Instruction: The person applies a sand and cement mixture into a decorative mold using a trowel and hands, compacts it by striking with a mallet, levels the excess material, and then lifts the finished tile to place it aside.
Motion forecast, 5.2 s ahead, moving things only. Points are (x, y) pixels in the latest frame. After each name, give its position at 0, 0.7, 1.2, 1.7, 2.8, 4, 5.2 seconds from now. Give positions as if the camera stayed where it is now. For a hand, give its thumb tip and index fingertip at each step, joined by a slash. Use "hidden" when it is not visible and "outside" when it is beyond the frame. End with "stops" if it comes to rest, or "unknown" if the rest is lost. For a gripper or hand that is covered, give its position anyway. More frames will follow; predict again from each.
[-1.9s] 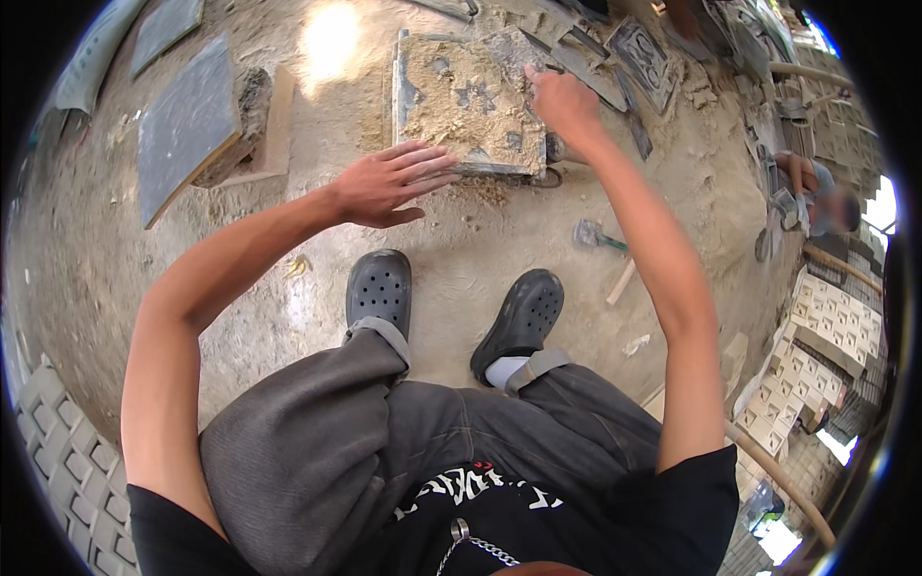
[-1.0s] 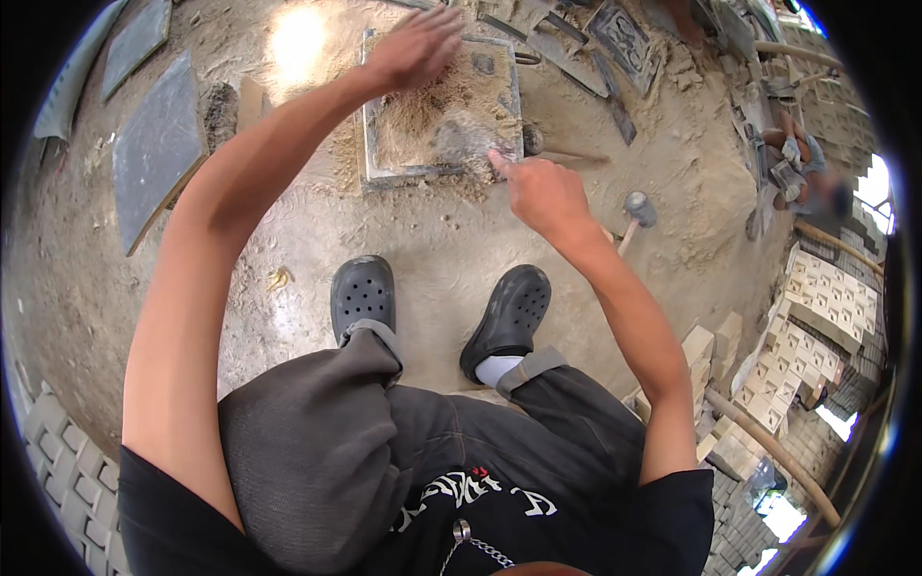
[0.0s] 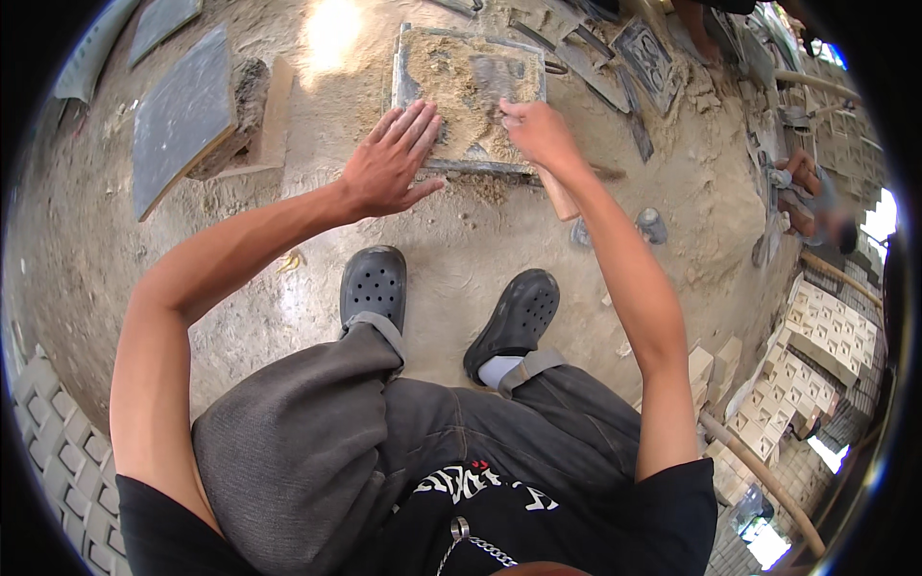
trowel with wooden handle: (511, 107) (501, 103) (472, 143) (477, 198) (453, 186) (500, 152) (528, 162)
left hand: (442, 179)/(436, 114) (478, 99)/(497, 54) (469, 103)/(495, 76) (462, 173)/(480, 132) (437, 164)/(450, 123) (487, 131)/(512, 105) (518, 146)/(539, 118)
right hand: (511, 126)/(503, 108) (501, 122)/(507, 124) (459, 131)/(466, 129) (457, 201)/(460, 205) (436, 191)/(443, 191) (485, 165)/(490, 165) (518, 175)/(519, 171)

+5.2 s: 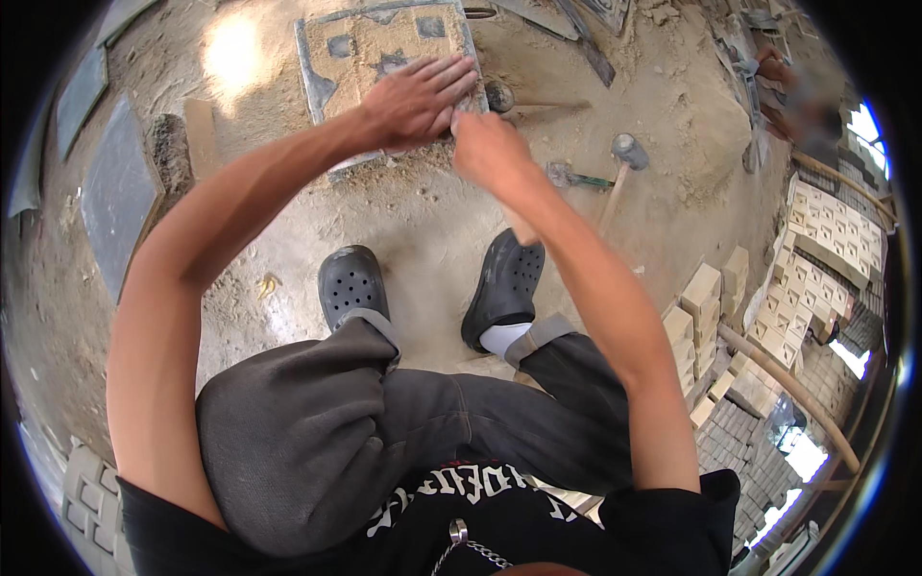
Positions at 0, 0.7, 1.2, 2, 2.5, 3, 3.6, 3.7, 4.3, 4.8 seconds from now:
trowel with wooden handle: (473, 121) (488, 49) (496, 165) (530, 165) (452, 38) (378, 44) (356, 85) (362, 111) (469, 153) (378, 58)
left hand: (457, 106)/(474, 70) (469, 35)/(491, 7) (486, 148)/(500, 108) (483, 163)/(489, 103) (314, 73)/(273, 39) (279, 37)/(265, 13) (330, 75)/(332, 37) (337, 97)/(341, 55) (364, 70)/(338, 27) (321, 54)/(298, 15)
right hand: (465, 138)/(466, 132) (492, 54)/(491, 51) (492, 180)/(495, 180) (532, 182)/(528, 163) (449, 57)/(446, 54) (395, 72)/(398, 68) (359, 107)/(367, 107) (367, 135)/(371, 135) (477, 159)/(485, 170) (381, 77)/(388, 79)

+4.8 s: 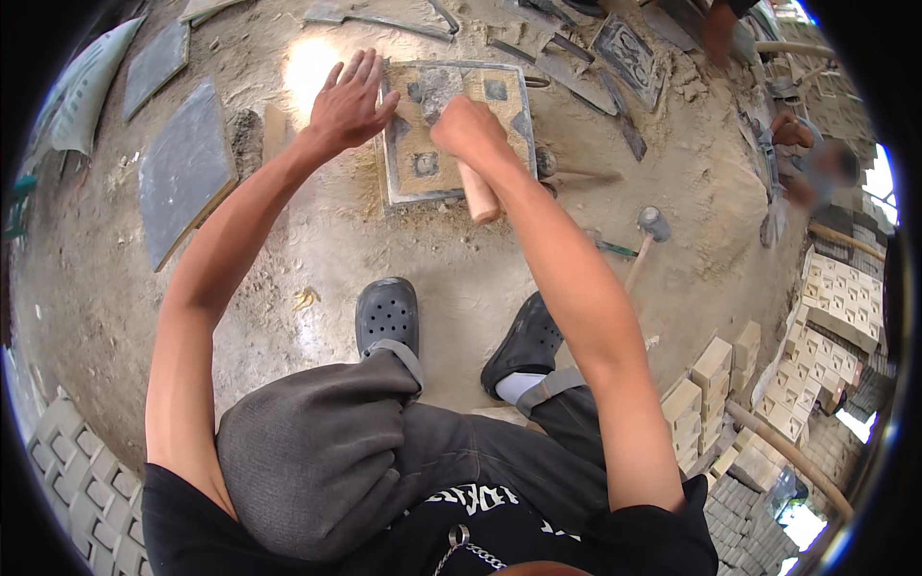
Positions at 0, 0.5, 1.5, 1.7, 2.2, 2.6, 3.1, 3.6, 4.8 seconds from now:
trowel with wooden handle: (445, 111) (470, 119) (566, 225) (563, 226) (548, 250) (482, 265) (454, 276) (468, 274) (559, 159)
left hand: (394, 97)/(378, 56) (399, 99)/(392, 63) (440, 115)/(414, 66) (434, 114)/(407, 62) (364, 214)/(331, 176) (422, 235)/(371, 210) (458, 243)/(423, 218) (459, 279)/(444, 236) (405, 108)/(395, 68)
right hand: (446, 129)/(450, 131) (473, 143)/(476, 141) (551, 230)/(570, 219) (546, 233)/(574, 219) (536, 254)/(552, 241) (473, 277)/(479, 262) (440, 297)/(444, 277) (480, 303)/(474, 282) (554, 170)/(567, 157)

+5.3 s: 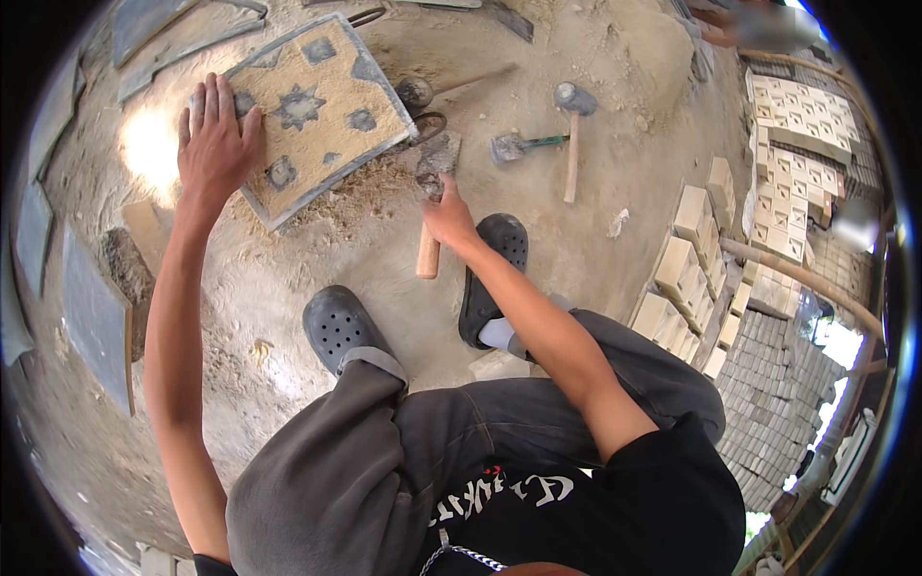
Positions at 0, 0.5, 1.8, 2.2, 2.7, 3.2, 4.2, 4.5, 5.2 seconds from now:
trowel with wooden handle: (434, 190) (426, 208) stops
large round-headed mallet with dusty wooden handle: (436, 89) (436, 89) (229, 62) (240, 51) (276, 32) (309, 31) (260, 71) (258, 111) (301, 123)
left hand: (251, 111)/(216, 78) (256, 125)/(212, 94) (266, 141)/(177, 126) (275, 143)/(181, 119) (297, 144)/(225, 103) (346, 180)/(303, 134) (305, 170)/(211, 147) (319, 191)/(213, 148) (323, 223)/(223, 162)
right hand: (427, 200)/(442, 179) (462, 90)/(452, 72) (281, 90)/(269, 60) (288, 92)/(275, 60) (319, 82)/(309, 52) (346, 91)/(336, 59) (307, 130)/(290, 94) (311, 146)/(290, 112) (356, 168)/(329, 136)

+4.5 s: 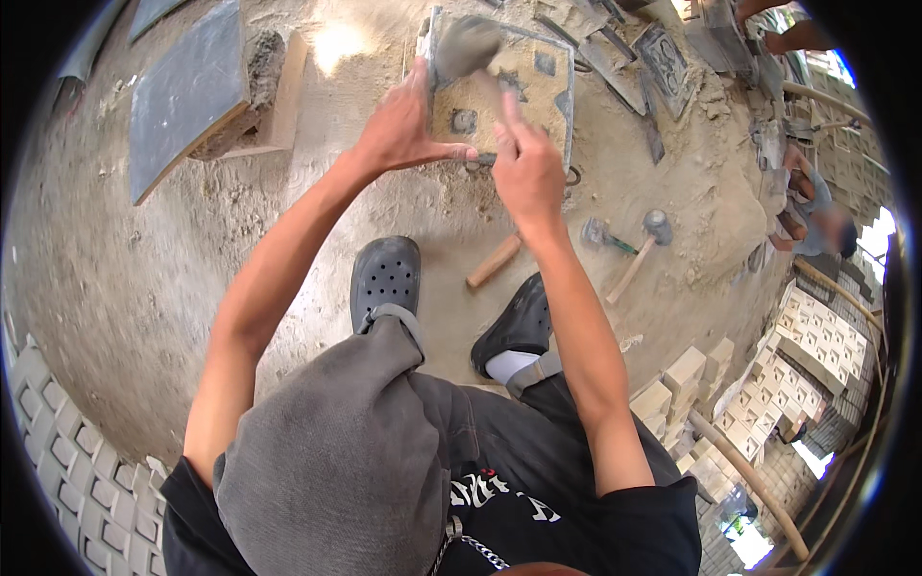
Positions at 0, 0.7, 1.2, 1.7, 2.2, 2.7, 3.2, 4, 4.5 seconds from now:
large round-headed mallet with dusty wooden handle: (481, 66) (499, 102) (480, 125) (478, 150) (522, 156) (513, 121) (534, 139) (587, 152) (599, 157)
left hand: (471, 160)/(415, 58) (451, 185)/(411, 75) (438, 181)/(405, 64) (425, 180)/(412, 64) (454, 182)/(449, 65) unknown
right hand: (506, 124)/(513, 89) (519, 166)/(523, 129) (513, 182)/(515, 143) (525, 200)/(523, 165) (556, 208)/(561, 175) (544, 181)/(545, 145) (557, 194)/(560, 162) (591, 222)/(603, 192) (592, 222)/(607, 193)

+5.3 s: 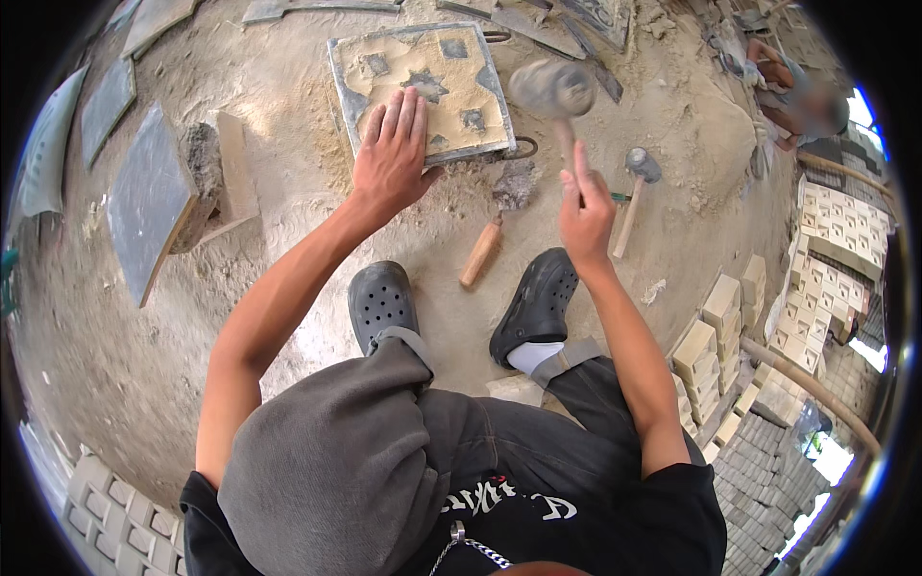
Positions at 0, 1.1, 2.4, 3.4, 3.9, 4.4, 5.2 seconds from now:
large round-headed mallet with dusty wooden handle: (560, 112) (508, 83) outside outside (527, 25) (514, 45) (487, 86)
right hand: (562, 173)/(564, 137) (548, 149)/(545, 113) (507, 67)/(499, 30) (512, 64)/(503, 30) (536, 88)/(534, 55) (530, 113)/(528, 77) (524, 148)/(514, 107)

